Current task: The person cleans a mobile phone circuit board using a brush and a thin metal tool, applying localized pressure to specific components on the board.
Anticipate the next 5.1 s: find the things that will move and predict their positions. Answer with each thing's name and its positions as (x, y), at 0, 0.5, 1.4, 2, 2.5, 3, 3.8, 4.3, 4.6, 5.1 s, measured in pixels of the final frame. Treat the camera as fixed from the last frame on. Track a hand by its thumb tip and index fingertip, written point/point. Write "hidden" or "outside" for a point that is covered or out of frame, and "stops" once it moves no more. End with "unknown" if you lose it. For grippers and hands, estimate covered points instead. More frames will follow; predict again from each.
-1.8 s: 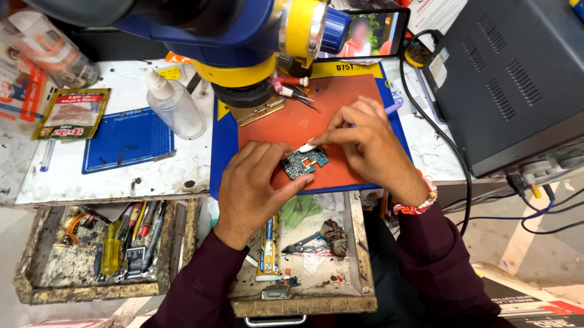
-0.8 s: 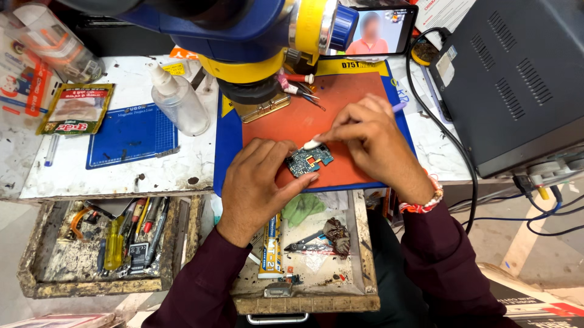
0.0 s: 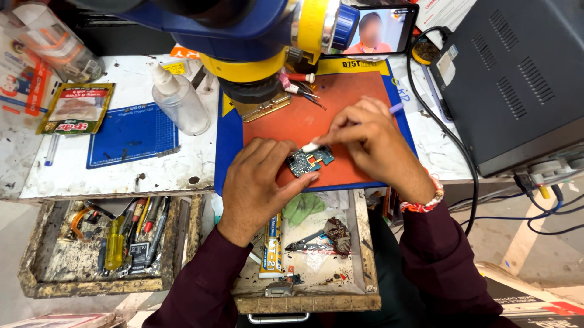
right hand: (343, 140)/(321, 142) (340, 144)/(317, 148) (346, 141)/(324, 144) (341, 149)/(319, 156) (346, 144)/(320, 144) stops

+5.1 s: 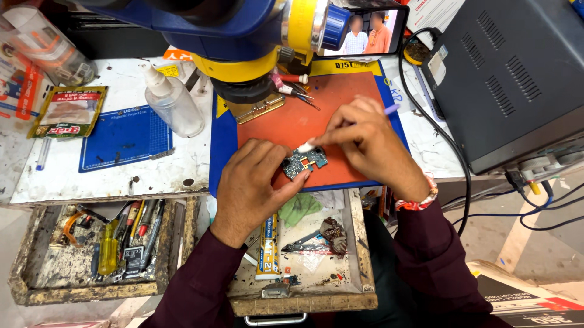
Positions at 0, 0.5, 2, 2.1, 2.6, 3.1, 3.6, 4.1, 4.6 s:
right hand: (340, 142)/(316, 143) (341, 142)/(318, 143) (337, 145)/(314, 145) (337, 149)/(311, 154) (338, 145)/(314, 149) (339, 143)/(316, 144) stops

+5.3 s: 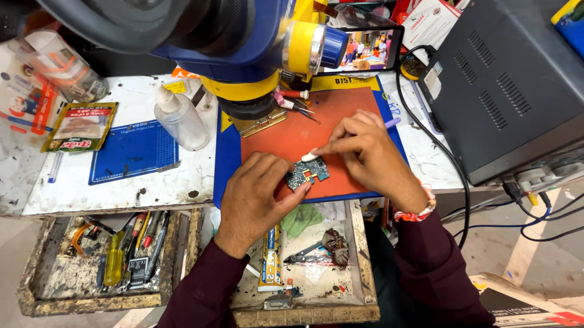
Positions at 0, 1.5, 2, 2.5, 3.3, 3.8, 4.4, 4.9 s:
small phone circuit board: (307, 172) (307, 172) (307, 171) (306, 171) (304, 170) (293, 168) (300, 170) (300, 175)
purple toothbrush with white head: (350, 139) (346, 147) (347, 148) (352, 142) (349, 144) (345, 151) (342, 154) (341, 157)
left hand: (305, 186)/(288, 170) (306, 187)/(288, 170) (309, 189)/(286, 172) (307, 185)/(288, 171) (300, 180)/(284, 171) (304, 184)/(280, 156) (310, 191)/(288, 141) (304, 193)/(300, 144)
right hand: (343, 153)/(319, 152) (337, 160)/(314, 164) (336, 157)/(314, 163) (342, 152)/(318, 153) (339, 156)/(316, 156) (336, 163)/(315, 168) (334, 169)/(314, 175) (331, 174)/(317, 182)

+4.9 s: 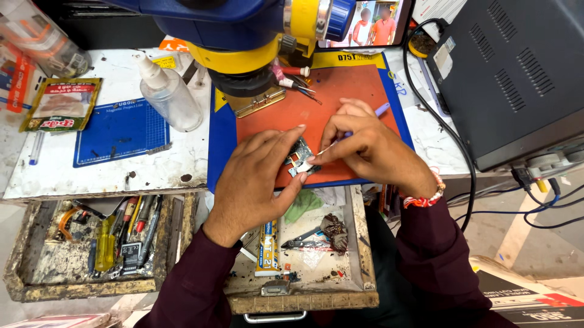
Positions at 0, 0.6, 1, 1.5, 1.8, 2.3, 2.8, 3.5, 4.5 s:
left hand: (303, 177)/(300, 124) (316, 191)/(302, 121) (317, 195)/(305, 125) (317, 191)/(300, 120) (315, 191)/(299, 123) (315, 192)/(299, 131) (315, 191)/(301, 137) (312, 176)/(294, 123) (314, 178)/(295, 123)

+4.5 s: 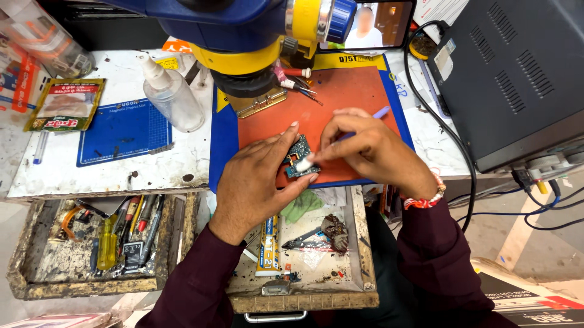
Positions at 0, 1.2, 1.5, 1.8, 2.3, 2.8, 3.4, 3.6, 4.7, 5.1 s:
left hand: (315, 178)/(297, 123) (316, 181)/(301, 120) (316, 180)/(300, 123) (315, 179)/(300, 126) (314, 179)/(299, 129) stops

